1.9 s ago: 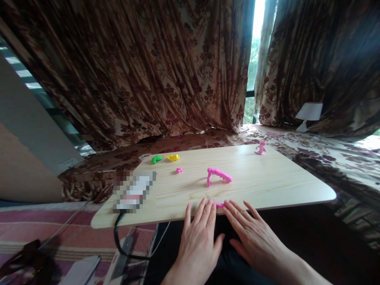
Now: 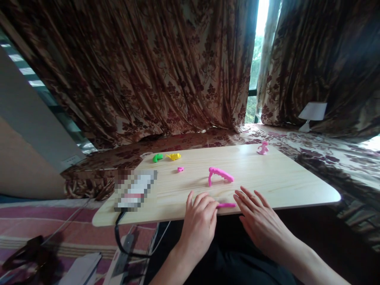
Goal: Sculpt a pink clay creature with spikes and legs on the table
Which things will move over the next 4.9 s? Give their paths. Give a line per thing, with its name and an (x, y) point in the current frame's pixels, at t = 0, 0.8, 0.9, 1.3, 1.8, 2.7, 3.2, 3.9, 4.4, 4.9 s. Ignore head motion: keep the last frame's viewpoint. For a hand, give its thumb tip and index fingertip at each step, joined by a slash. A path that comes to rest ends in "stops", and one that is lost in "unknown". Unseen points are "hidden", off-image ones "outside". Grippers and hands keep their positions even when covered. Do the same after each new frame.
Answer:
thin pink clay strip: (223, 205) (216, 204) (216, 206) (215, 206) (215, 196) (219, 203) (220, 203) (221, 208) (219, 201) (216, 200)
left hand: (215, 208)/(224, 205) (213, 207)/(218, 205) (214, 209)/(219, 206) (213, 210)/(218, 205) (210, 203)/(214, 200) (215, 205)/(219, 205) (218, 208)/(223, 206) (215, 210)/(219, 210) (212, 203)/(217, 203) (212, 202)/(217, 202)
right hand: (243, 215)/(231, 198) (238, 218)/(223, 201) (237, 220)/(224, 202) (236, 217)/(221, 199) (240, 208)/(230, 199) (242, 204)/(230, 194) (238, 217)/(225, 200) (242, 226)/(226, 205) (241, 209)/(225, 196) (231, 212)/(221, 199)

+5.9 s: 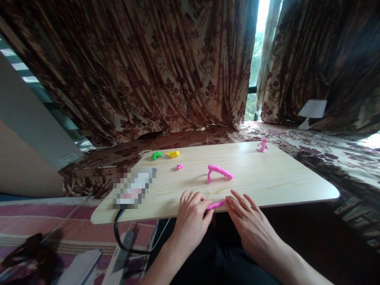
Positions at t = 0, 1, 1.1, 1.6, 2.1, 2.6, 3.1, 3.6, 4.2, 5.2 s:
left hand: (212, 209)/(216, 208) (201, 207)/(207, 198) (202, 206)/(207, 196) (203, 203)/(207, 205) (204, 202)/(209, 202) (211, 200)/(215, 202) (211, 201)/(216, 203) (211, 201)/(216, 202) (216, 213)/(218, 200) (208, 215)/(208, 197)
right hand: (237, 222)/(224, 202) (221, 221)/(212, 201) (220, 216)/(212, 199) (230, 222)/(215, 199) (240, 208)/(224, 192) (238, 199)/(226, 194) (243, 210)/(226, 197) (240, 213)/(225, 197) (241, 218)/(226, 199) (238, 216)/(227, 198)

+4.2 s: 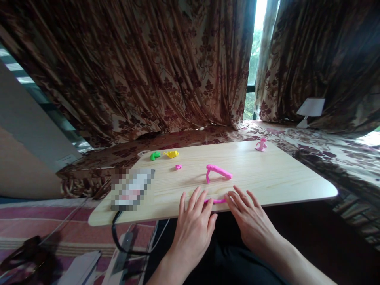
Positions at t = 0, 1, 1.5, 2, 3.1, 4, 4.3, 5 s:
left hand: (215, 212)/(218, 199) (207, 214)/(208, 195) (201, 204)/(206, 204) (197, 216)/(207, 203) (195, 225)/(206, 206) (199, 226)/(208, 205) (196, 214)/(202, 197) (199, 199)/(204, 192)
right hand: (241, 217)/(226, 197) (238, 214)/(227, 196) (229, 216)/(215, 200) (230, 219)/(214, 203) (218, 222)/(207, 203) (221, 222)/(209, 204) (232, 209)/(218, 193) (235, 200)/(230, 200)

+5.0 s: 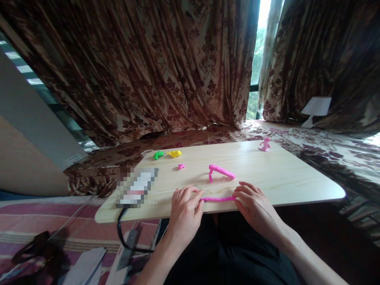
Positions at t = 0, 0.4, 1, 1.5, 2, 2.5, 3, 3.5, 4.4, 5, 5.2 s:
left hand: (202, 198)/(207, 191) (213, 212)/(214, 197) (211, 212)/(214, 199) (211, 209)/(214, 194) (217, 220)/(220, 196) (215, 218)/(219, 194) (216, 223)/(221, 198) (214, 230)/(221, 202) (203, 203)/(207, 195) (200, 201)/(205, 190) (221, 215)/(220, 190)
right hand: (239, 199)/(234, 199) (247, 204)/(235, 202) (243, 210)/(228, 198) (244, 210)/(227, 193) (227, 220)/(219, 198) (228, 218)/(221, 195) (230, 220)/(221, 198) (232, 228)/(222, 204) (242, 201)/(234, 189) (250, 199)/(236, 193) (235, 210)/(222, 196)

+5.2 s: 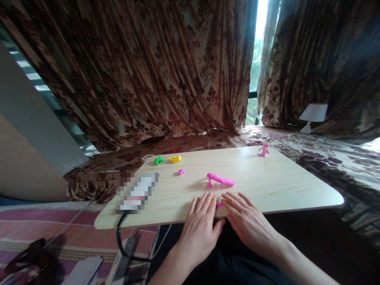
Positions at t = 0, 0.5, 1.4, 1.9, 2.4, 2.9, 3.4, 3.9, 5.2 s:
spiky pink clay creature: (220, 180) (220, 180) (220, 180) (220, 180) (215, 181) (213, 180) (212, 186) (219, 194) (219, 190)
left hand: (220, 223)/(219, 198) (218, 232)/(221, 205) (218, 234)/(221, 205) (216, 231)/(216, 200) (190, 198)/(189, 187) (205, 191)/(197, 181) (202, 196)/(208, 191) (206, 196)/(203, 185) (212, 205)/(206, 208)
right hand: (234, 218)/(221, 204) (232, 227)/(220, 206) (234, 229)/(221, 208) (234, 227)/(224, 203) (214, 184)/(211, 172) (217, 181)/(214, 171) (216, 183)/(213, 175) (226, 183)/(217, 177) (222, 181)/(215, 175)

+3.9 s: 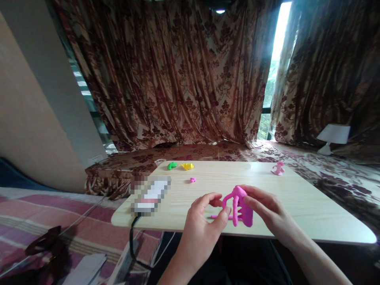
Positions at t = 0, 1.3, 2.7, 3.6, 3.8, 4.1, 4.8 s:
spiky pink clay creature: (242, 206) (241, 202) (237, 207) (243, 206) (246, 199) (235, 189) (231, 190)
left hand: (225, 207)/(222, 195) (230, 217)/(224, 219) (230, 208)/(229, 203) (228, 210)/(227, 202) (218, 209)/(218, 200) (214, 209)/(214, 203) (218, 212)/(221, 209)
right hand: (246, 197)/(236, 190) (242, 193)/(234, 187) (235, 201)/(227, 192) (241, 193)/(233, 188) (244, 187)/(235, 185) (231, 178)/(228, 177) (244, 189)/(242, 190)

